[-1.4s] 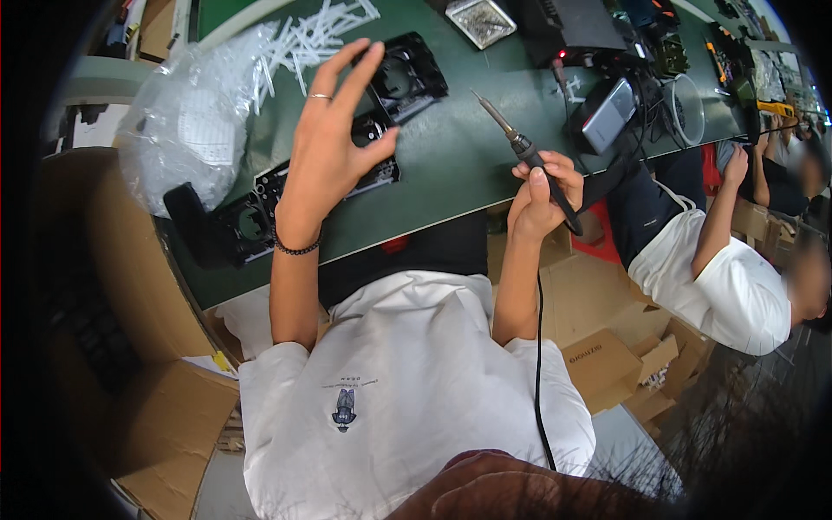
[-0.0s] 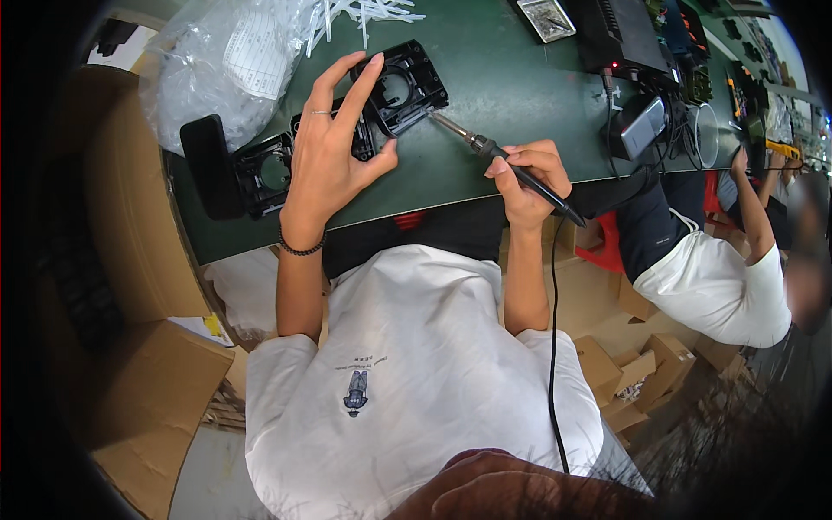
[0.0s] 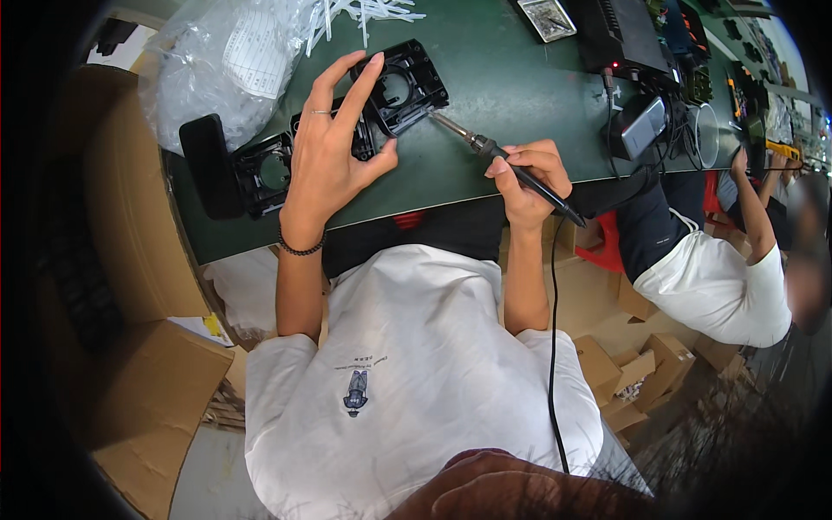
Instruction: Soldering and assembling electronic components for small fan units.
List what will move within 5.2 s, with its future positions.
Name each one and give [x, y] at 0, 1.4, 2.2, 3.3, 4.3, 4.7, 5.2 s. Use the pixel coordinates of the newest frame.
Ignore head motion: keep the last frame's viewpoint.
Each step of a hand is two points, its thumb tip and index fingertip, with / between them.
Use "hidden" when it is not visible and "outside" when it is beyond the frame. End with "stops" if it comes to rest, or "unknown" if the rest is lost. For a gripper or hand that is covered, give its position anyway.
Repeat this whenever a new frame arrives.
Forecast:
soldering iron: [501, 157] [486, 162] [533, 130] [467, 171] [456, 174] stops
left hand: [383, 138]/[383, 57] [381, 139]/[386, 56] [412, 56]/outside [347, 172]/[335, 88] unknown
right hand: [491, 159]/[509, 157] [481, 172]/[496, 162] [533, 142]/[548, 139] [462, 174]/[478, 168] [458, 183]/[466, 172] stops

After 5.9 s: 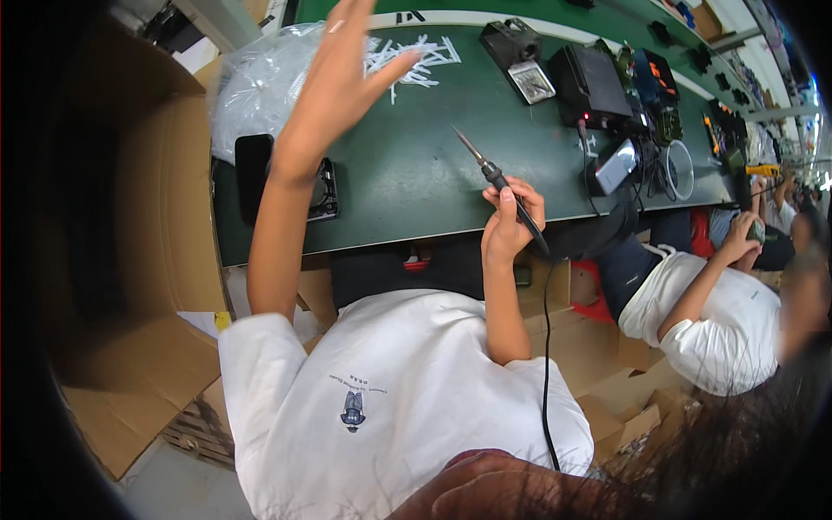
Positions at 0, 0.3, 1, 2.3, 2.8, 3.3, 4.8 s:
soldering iron: [498, 179] [489, 174] [438, 198] [424, 203] [415, 209] [415, 211] hidden
black plastic fan housing: [321, 190] [321, 190] [327, 174] [319, 166] [321, 166] [321, 167] hidden
left hand: [420, 50]/outside [328, 237]/[305, 189] [350, 209]/[313, 153] [355, 207]/[326, 156] [356, 207]/[326, 154] [354, 208]/[326, 156] [291, 242]/[264, 205]
right hand: [504, 191]/[510, 186] [496, 185]/[504, 180] [452, 204]/[465, 195] [440, 218]/[451, 209] [434, 224]/[442, 213] [433, 225]/[442, 214] [558, 73]/[541, 65]

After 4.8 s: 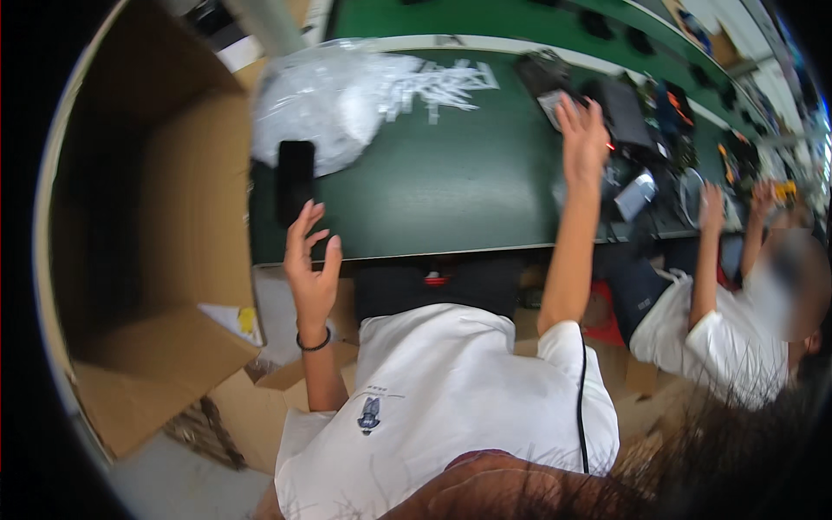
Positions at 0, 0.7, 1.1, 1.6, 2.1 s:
black plastic fan housing: hidden hidden hidden [405, 170] [437, 200]
black plastic fan housing: hidden hidden hidden [422, 149] [512, 167]
left hand: [334, 238]/[314, 199] [93, 153]/[73, 167] [90, 157]/[74, 176] [397, 188]/[349, 159] [400, 207]/[399, 170]
right hand: [597, 110]/[582, 101] [460, 213]/[480, 166] [459, 217]/[482, 169] [395, 208]/[409, 122] [491, 185]/[500, 144]

